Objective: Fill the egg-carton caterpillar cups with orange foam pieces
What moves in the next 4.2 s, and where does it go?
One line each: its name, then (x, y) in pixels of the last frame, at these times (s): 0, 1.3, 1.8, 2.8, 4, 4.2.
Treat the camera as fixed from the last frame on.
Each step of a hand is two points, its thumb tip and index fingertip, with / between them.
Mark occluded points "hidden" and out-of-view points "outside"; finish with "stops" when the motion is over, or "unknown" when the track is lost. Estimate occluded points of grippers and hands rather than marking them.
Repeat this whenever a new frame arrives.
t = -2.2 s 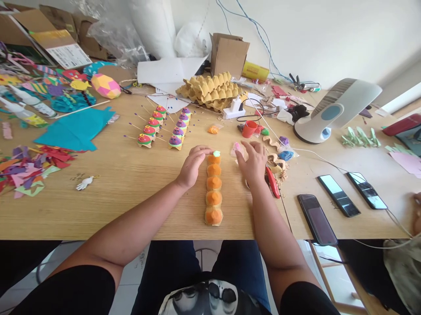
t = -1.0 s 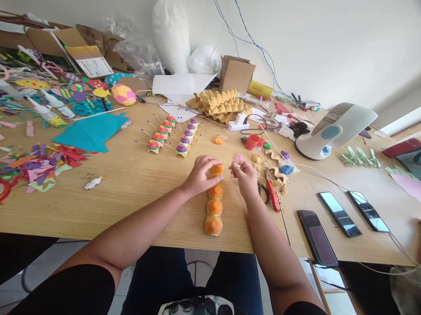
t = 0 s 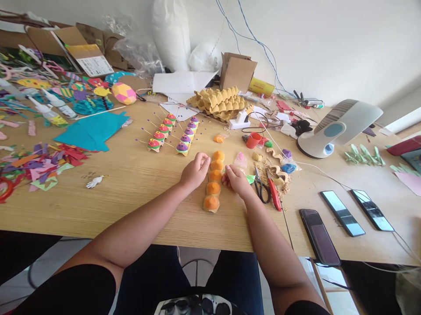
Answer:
orange egg-carton caterpillar: (214, 181) (218, 164) stops
light green clay strip: hidden (227, 173) (221, 170) (218, 173) (221, 172) (222, 171)
left hand: (210, 158)/(209, 159) (224, 175)/(224, 163) (222, 171)/(222, 169) stops

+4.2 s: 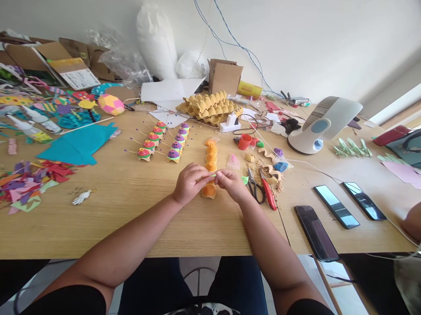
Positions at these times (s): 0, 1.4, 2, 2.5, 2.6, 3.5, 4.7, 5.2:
left hand: (213, 177)/(214, 176) (213, 176)/(217, 171) (213, 177)/(217, 170) (215, 178)/(216, 172) (213, 176)/(215, 173) (206, 168)/(211, 165) (214, 176)/(215, 173) (211, 174)/(212, 171)
right hand: (216, 172)/(215, 182) (217, 171)/(221, 182) (214, 176)/(212, 177) (216, 173)/(218, 182) (215, 174)/(215, 180) (218, 170)/(218, 178) (223, 165)/(219, 184) (216, 170)/(218, 179)

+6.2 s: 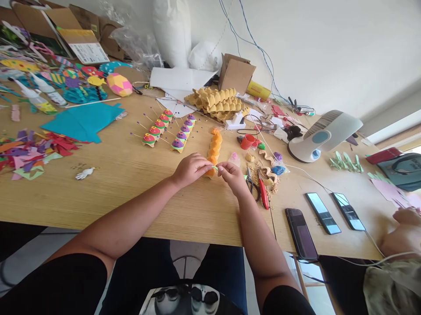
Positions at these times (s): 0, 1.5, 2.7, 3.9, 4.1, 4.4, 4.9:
light green clay strip: (216, 168) (208, 175) stops
left hand: (212, 167)/(213, 166) (205, 175)/(203, 174) (204, 175)/(201, 173) (204, 172)/(202, 171) (204, 172)/(202, 171) stops
right hand: (217, 166)/(216, 167) (210, 177)/(214, 179) (215, 177)/(216, 179) (216, 173)/(217, 176) (217, 173)/(218, 175) (217, 172)/(218, 174) (219, 171)/(218, 174)

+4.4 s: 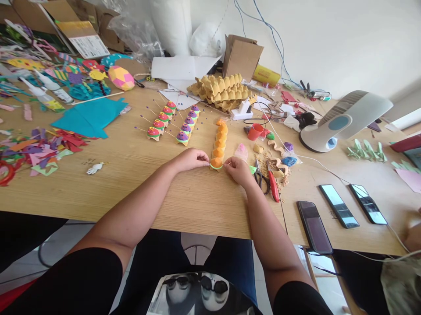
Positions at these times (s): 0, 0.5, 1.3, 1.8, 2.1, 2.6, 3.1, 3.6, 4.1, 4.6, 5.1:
light green clay strip: (216, 168) (216, 168) (220, 158) (220, 158) (219, 159) (216, 160) stops
blue sculpting tool: hidden hidden hidden hidden hidden hidden hidden hidden hidden (235, 171) (237, 159)
left hand: (211, 165)/(209, 164) (209, 162)/(207, 164) (212, 154)/(213, 155) (212, 155)/(211, 155) (212, 155)/(213, 155) (210, 153)/(215, 153) stops
right hand: (224, 165)/(225, 167) (226, 163)/(225, 167) (227, 154)/(228, 161) (226, 152)/(227, 163) (225, 153)/(228, 165) (226, 155)/(227, 158) (249, 146)/(246, 150) (253, 129)/(254, 128) (268, 115)/(265, 121) (233, 154)/(237, 155) (241, 153)/(236, 156)

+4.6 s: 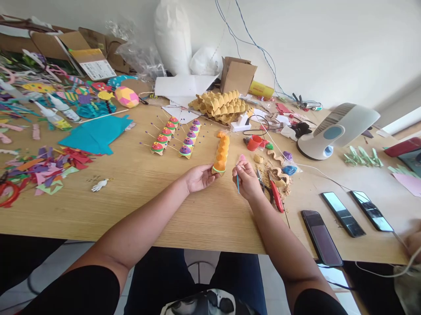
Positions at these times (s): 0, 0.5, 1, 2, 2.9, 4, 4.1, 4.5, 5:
blue sculpting tool: (238, 183) (240, 171) (242, 170) (237, 171) stops
right hand: (236, 167)/(239, 167) (244, 165)/(238, 168) (236, 170)/(236, 170) (232, 171)/(233, 173) stops

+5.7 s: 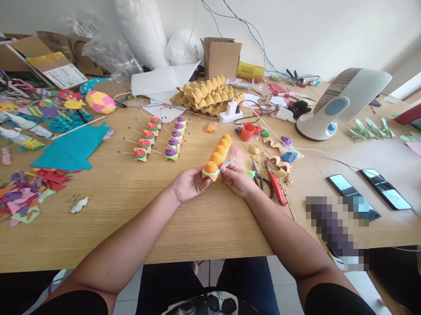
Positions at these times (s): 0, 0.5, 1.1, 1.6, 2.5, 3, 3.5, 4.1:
blue sculpting tool: (226, 165) (227, 167) (230, 165) (239, 146) (252, 120) (259, 126) (260, 124) (240, 157)
right hand: (221, 168)/(223, 169) (223, 169)/(226, 170) (223, 166)/(227, 166) (252, 127)/(252, 127) (253, 113)/(254, 114) (267, 114)/(266, 116) (262, 120)/(265, 114) (245, 155)/(250, 147)

